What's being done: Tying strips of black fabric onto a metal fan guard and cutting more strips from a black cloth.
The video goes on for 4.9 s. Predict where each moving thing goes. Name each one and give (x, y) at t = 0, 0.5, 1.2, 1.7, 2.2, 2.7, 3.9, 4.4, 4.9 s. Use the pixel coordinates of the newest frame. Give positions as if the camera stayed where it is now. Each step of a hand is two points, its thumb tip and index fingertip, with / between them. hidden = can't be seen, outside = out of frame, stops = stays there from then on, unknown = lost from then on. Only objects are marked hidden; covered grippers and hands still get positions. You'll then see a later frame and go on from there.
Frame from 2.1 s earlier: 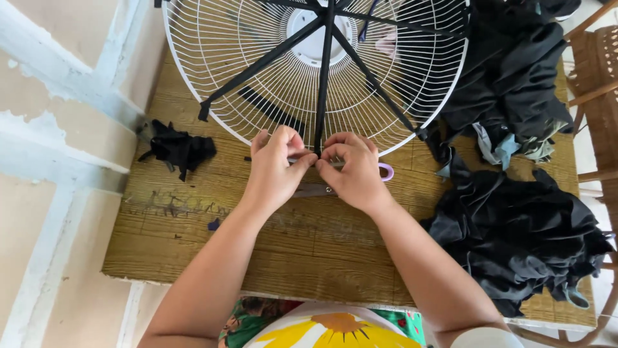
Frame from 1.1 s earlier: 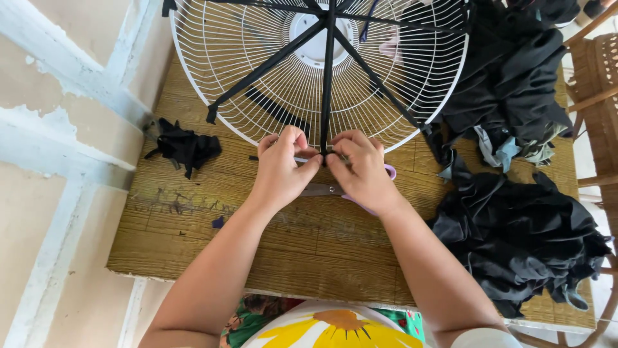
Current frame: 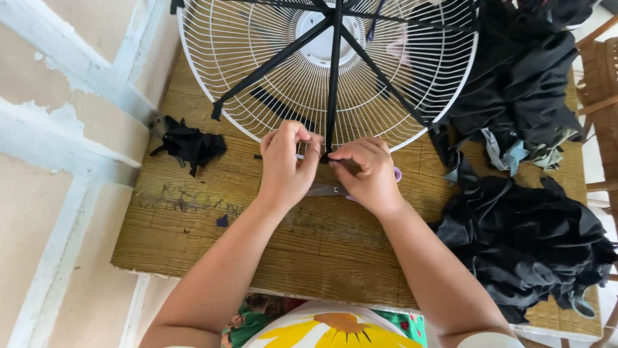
navy blue fabric strip: (375, 21) (375, 21) (375, 21) (375, 21) (375, 21) (375, 21) (375, 21) outside (473, 151)
left hand: (320, 146)/(308, 138) (320, 142)/(299, 128) (319, 148)/(323, 131) (320, 150)/(320, 120) (323, 147)/(314, 143) (320, 138)/(311, 136) (322, 143)/(312, 145) (324, 141)/(315, 127) (324, 136)/(316, 118)
right hand: (332, 162)/(336, 155) (328, 183)/(324, 179) (327, 174)/(332, 162) (314, 186)/(315, 169) (319, 172)/(325, 157) (320, 168)/(322, 159) (388, 60)/(381, 51) (365, 47)/(372, 47) (470, 147)/(477, 138)

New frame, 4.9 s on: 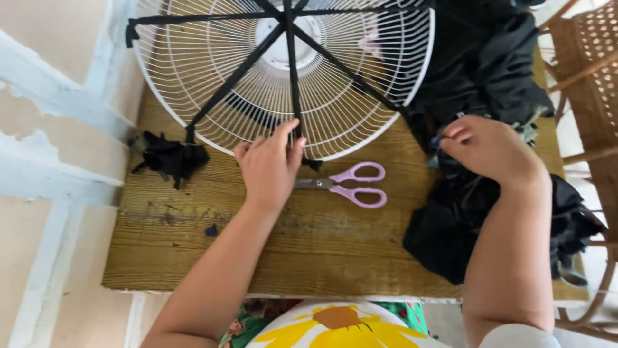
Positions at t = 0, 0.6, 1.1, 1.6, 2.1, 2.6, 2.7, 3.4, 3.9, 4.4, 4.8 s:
purple-handled scissors: (323, 183) (323, 183) (323, 183) (323, 183) (323, 183) (323, 183) (323, 183) hidden hidden hidden (357, 192)
large black cloth: (483, 53) (483, 53) (483, 53) (483, 53) (483, 53) (483, 53) (476, 73) (387, 169) (360, 179) (359, 174) (269, 142)
crumpled black cloth piece: (464, 227) (464, 227) (524, 268) (432, 221) (431, 214) (529, 226) stops
navy blue fabric strip: (436, 143) (378, 231) stops
left hand: (303, 139)/(293, 122) (297, 132)/(285, 116) (377, 205)/(379, 176) (308, 152)/(333, 145) (314, 158)/(341, 145) (332, 170)/(347, 150) (336, 174)/(349, 154) (300, 157)/(297, 135) (281, 138)/(265, 132) (306, 160)/(309, 139) (292, 173)/(281, 146)
right hand: (448, 135)/(454, 125) (505, 85)/(521, 68) (434, 189)/(437, 174) (386, 187)/(383, 162) (430, 189)/(428, 168) (480, 108)/(495, 83) (481, 98)/(497, 78) (527, 87)/(533, 82) (439, 155)/(437, 150) (408, 203)/(412, 183) (369, 206)/(366, 185)

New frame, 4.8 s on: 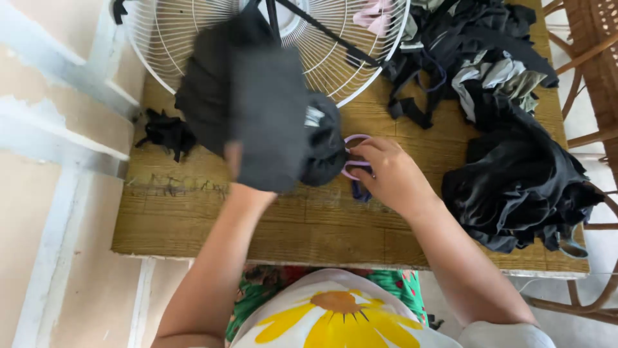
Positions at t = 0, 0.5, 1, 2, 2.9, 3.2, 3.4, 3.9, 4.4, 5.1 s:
white wire fan guard: (269, 12) (269, 12) (270, 14) outside (269, 3) stops
purple-handled scissors: (346, 157) (339, 153) (348, 154) hidden (326, 144) (368, 150) (415, 111) (382, 91) (403, 86) (395, 85)
large black cloth: (259, 106) (289, 100) (292, 103) (316, 128) (250, 93) (240, 90) (240, 93) (292, 102) stops
left hand: (283, 139)/(272, 113) (324, 128)/(309, 81) (307, 138)/(313, 128) (325, 178)/(332, 154) (265, 121)/(233, 99) (249, 112)/(211, 103) (263, 121)/(220, 109) (279, 117)/(273, 113) (332, 147)/(322, 142) (319, 142)/(307, 102)
right hand: (358, 171)/(355, 150) (357, 164)/(357, 150) (384, 79)/(376, 80) (356, 21)/(348, 26) (354, 159)/(356, 142) (402, 160)/(398, 149) (425, 150)/(418, 144) (367, 133)/(380, 121) (374, 127)/(385, 116) (371, 130)/(380, 122)

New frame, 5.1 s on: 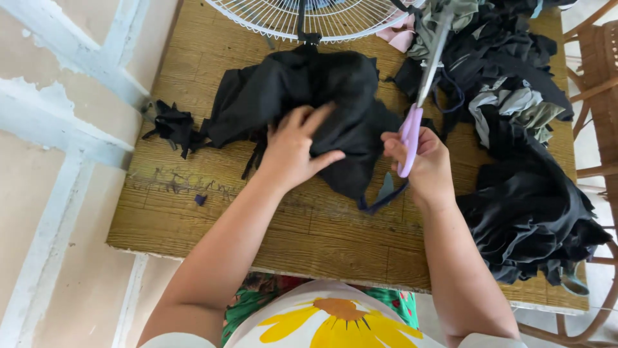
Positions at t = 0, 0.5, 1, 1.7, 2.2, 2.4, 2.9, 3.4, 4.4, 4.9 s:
purple-handled scissors: (420, 100) (439, 94) (488, 95) (492, 88) (475, 90) (440, 88) (446, 92) (413, 106) (451, 103) (499, 88)
large black cloth: (314, 108) (327, 111) (347, 90) (348, 107) (355, 122) (357, 128) (354, 130) (357, 131) (348, 102) (357, 80)
left hand: (335, 149)/(328, 107) (330, 164)/(340, 148) (339, 113)/(347, 111) (310, 75)/(307, 82) (338, 144)/(342, 131) (340, 134)/(336, 126) (303, 150)/(312, 157) (329, 172)/(313, 178) (280, 87)/(279, 74) (279, 90)/(281, 87)
right hand: (390, 142)/(399, 134) (400, 132)/(416, 124) (436, 121)/(455, 121) (444, 133)/(455, 122) (428, 135)/(436, 122) (409, 134)/(427, 122) (418, 131)/(432, 122) (404, 151)/(416, 133) (416, 148)/(420, 133) (459, 126)/(487, 113)

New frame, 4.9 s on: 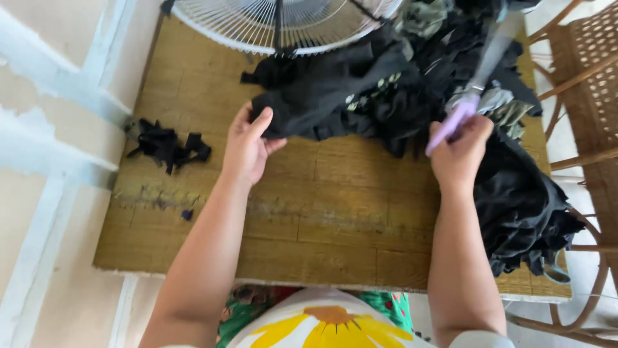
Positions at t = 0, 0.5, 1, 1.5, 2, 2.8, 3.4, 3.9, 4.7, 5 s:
purple-handled scissors: (473, 92) (384, 115) (461, 101) (448, 52) (561, 41) (375, 69) (423, 94) (506, 129) (505, 122) (429, 125)
large black cloth: (338, 92) (346, 91) (337, 88) (327, 88) (363, 87) (358, 93) (361, 95) (361, 102) (351, 78) (337, 96)
left hand: (264, 105)/(266, 102) (310, 136)/(301, 135) (213, 100)/(225, 114) (253, 110)/(229, 73) (243, 108)/(218, 64) (333, 139)/(330, 95) (350, 144)/(336, 108) (320, 130)/(328, 131) outside (303, 139)/(311, 156)
right hand: (439, 129)/(464, 116) (359, 152)/(372, 137) (412, 131)/(432, 119) (414, 98)/(441, 88) (510, 53)/(526, 50) (344, 132)/(362, 102) (373, 146)/(398, 118) (434, 166)/(453, 136) (443, 153)/(449, 137) (388, 170)/(396, 144)

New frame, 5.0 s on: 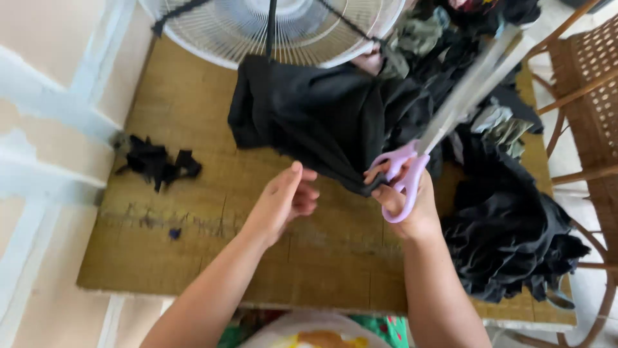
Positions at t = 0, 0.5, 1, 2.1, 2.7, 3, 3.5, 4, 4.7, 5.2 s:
purple-handled scissors: (423, 147) (322, 198) (375, 138) (383, 135) (392, 143) (392, 148) (341, 178) (331, 221) (338, 206) (409, 195)
large black cloth: (328, 114) (331, 125) (324, 122) (332, 123) (330, 120) (330, 121) (334, 119) (339, 120) stops
left hand: (294, 156)/(303, 172) (283, 120)/(294, 122) (283, 129)/(294, 118) (307, 154)/(311, 143) (297, 140)/(308, 140) (309, 149)/(319, 153) (293, 151)/(299, 129) (281, 145)/(288, 106) (289, 158)/(296, 113) (296, 140)/(293, 113)
right hand: (380, 191)/(389, 164) (336, 226)/(338, 200) (349, 187)/(356, 166) (338, 171)/(352, 155) (337, 178)/(353, 164) (336, 183)/(358, 165) (353, 225)/(348, 211) (348, 267)/(331, 249) (348, 249)/(332, 245) (404, 250)/(401, 231)

